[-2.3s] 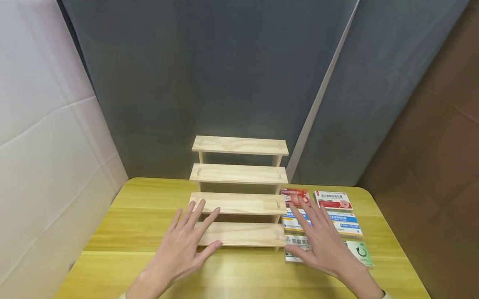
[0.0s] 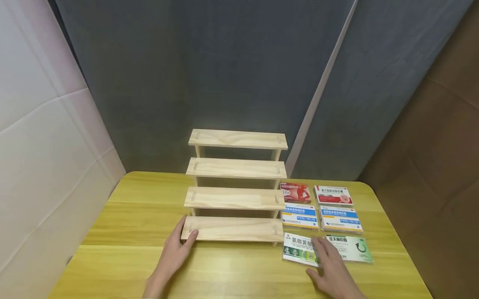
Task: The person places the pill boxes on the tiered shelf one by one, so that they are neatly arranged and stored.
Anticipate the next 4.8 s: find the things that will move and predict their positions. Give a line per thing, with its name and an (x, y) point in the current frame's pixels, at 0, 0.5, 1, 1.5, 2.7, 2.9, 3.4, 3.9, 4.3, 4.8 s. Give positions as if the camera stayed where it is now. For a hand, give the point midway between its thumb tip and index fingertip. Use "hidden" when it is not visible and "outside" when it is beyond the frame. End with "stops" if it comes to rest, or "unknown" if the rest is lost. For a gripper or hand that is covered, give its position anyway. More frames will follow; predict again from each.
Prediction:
white pill box with green picture strip: (303, 250) (301, 257) (302, 261) (304, 260) (318, 226) (319, 223) (315, 212) (305, 209) (299, 202) (286, 192)
right hand: (298, 252) (301, 262) (302, 270) (307, 268) (322, 245) (322, 242) (319, 231) (311, 227) (307, 220) (295, 208)

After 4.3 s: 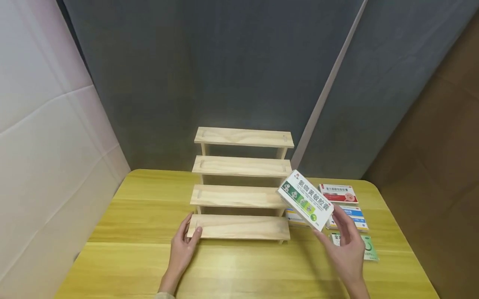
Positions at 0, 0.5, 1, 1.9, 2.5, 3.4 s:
white pill box with green picture strip: (306, 200) (293, 190) (282, 176) (269, 164) (260, 154) (256, 142)
right hand: (314, 218) (302, 207) (291, 194) (278, 179) (271, 169) (266, 153)

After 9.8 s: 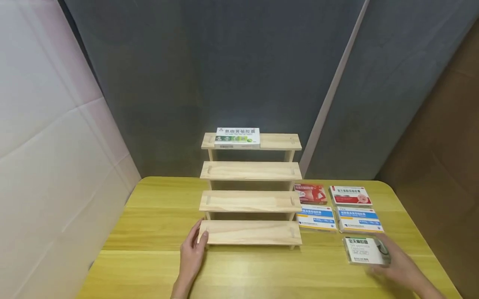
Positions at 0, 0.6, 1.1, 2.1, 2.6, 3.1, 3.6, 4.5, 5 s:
white and green pill box with circular arrow: (367, 251) (370, 254) (371, 257) (369, 257) (372, 248) (365, 234) (358, 219) (343, 199) (337, 185)
right hand: (358, 250) (368, 263) (371, 267) (381, 262) (385, 254) (375, 243) (371, 230) (358, 208) (350, 196)

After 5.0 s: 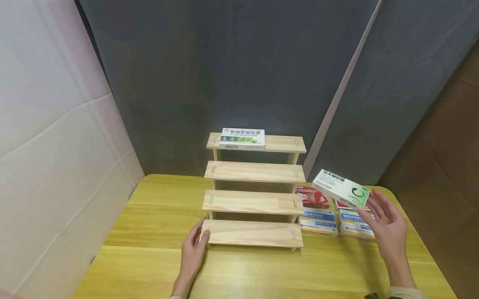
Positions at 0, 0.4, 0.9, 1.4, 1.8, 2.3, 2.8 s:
white and green pill box with circular arrow: (341, 189) (335, 182) (323, 172) (311, 159) (305, 148) (297, 141) (289, 141)
right hand: (354, 201) (348, 193) (335, 182) (323, 167) (316, 154) (305, 144) (299, 142)

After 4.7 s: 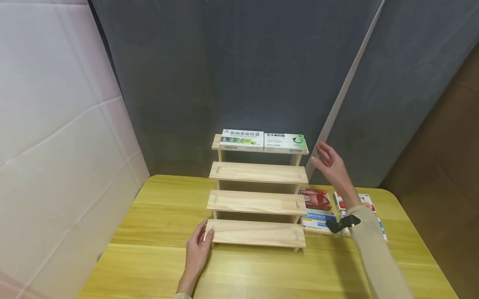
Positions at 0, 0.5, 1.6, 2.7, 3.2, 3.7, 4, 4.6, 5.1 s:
blue and white pill box: (319, 223) (319, 223) (319, 223) (320, 223) (321, 230) (322, 233) (324, 233) (332, 227) (336, 219)
right hand: (305, 150) (316, 163) (323, 195) (315, 218) (318, 236) (320, 243) (323, 244) (334, 242) (340, 235)

